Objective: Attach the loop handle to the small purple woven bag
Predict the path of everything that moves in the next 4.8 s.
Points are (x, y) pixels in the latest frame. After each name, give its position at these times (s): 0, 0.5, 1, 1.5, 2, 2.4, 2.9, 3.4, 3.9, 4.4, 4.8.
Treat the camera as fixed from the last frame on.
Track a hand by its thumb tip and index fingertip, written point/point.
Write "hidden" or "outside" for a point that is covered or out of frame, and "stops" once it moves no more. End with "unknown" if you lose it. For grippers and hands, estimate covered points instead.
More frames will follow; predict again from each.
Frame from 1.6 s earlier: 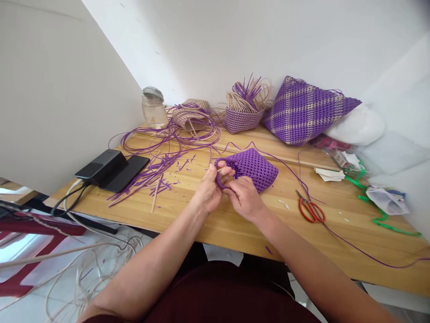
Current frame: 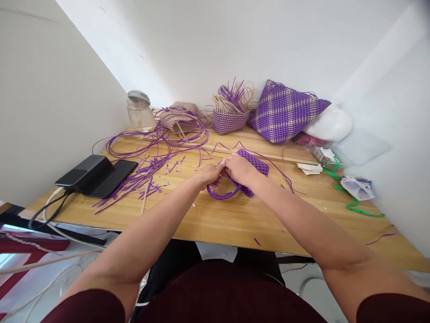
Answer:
small purple woven bag with loop handles: (251, 169) (250, 169) (246, 168) (246, 165) (243, 165) (249, 169) (249, 169) (248, 169) (249, 172) (245, 173) (247, 179)
left hand: (225, 162)/(225, 174) (212, 175)/(218, 182) (214, 173)/(224, 185) (217, 180)/(222, 186) (219, 189)/(216, 185) (233, 192)/(230, 192) (233, 193)/(233, 197) (228, 203)/(228, 202) (245, 199)/(240, 197) (242, 206)/(240, 208) (245, 187)/(247, 199)
right hand: (225, 167)/(223, 173) (224, 168)/(220, 169) (223, 172)/(220, 173) (226, 170)/(221, 173) (244, 187)/(237, 186) (240, 189)/(238, 187) (244, 187)/(241, 187) (244, 190)/(242, 186) (250, 186)/(246, 191) (250, 178)/(244, 187) (253, 190)/(244, 201)

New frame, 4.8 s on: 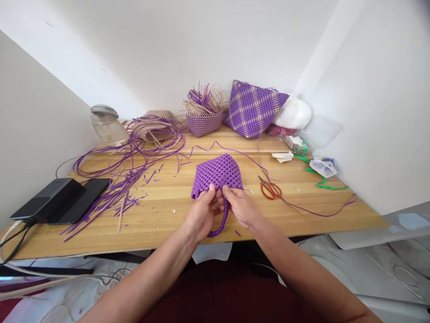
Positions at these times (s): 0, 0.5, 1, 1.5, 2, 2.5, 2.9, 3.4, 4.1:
small purple woven bag with loop handles: (217, 176) (207, 178) (204, 180) (203, 181) (200, 184) (198, 186) (201, 184) (200, 187) (202, 188)
left hand: (216, 184)/(220, 194) (214, 183)/(214, 200) (218, 190)/(213, 199) (210, 186)/(213, 202) (216, 192)/(216, 201) (189, 204)/(191, 209) (199, 205)/(198, 206) (197, 201)/(197, 205) (198, 206)/(195, 208)
right hand: (222, 185)/(218, 197) (219, 196)/(212, 200) (214, 199)/(216, 204) (216, 201)/(213, 205) (216, 197)/(216, 201) (212, 199)/(215, 201) (217, 192)/(217, 199) (218, 190)/(218, 199) (217, 194)/(217, 203)

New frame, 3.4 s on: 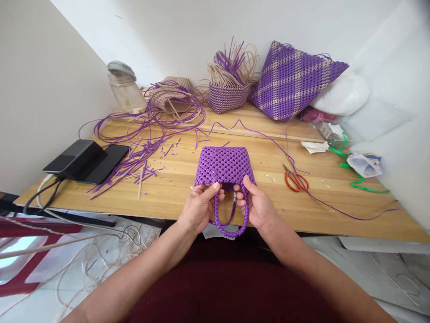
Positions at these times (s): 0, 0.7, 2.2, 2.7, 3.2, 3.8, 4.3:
small purple woven bag with loop handles: (224, 168) (227, 169) (226, 168) (228, 166) (229, 165) (227, 157) (228, 144)
left hand: (222, 183)/(219, 186) (221, 188)/(217, 188) (211, 184)/(214, 184) (213, 183)/(215, 196) (215, 180)/(220, 188) (214, 165)/(218, 176) (219, 153)/(216, 156)
right hand: (242, 174)/(241, 184) (242, 178)/(240, 187) (242, 183)/(231, 189) (247, 181)/(234, 187) (250, 179)/(234, 185) (245, 172)/(231, 180) (290, 157)/(294, 158)

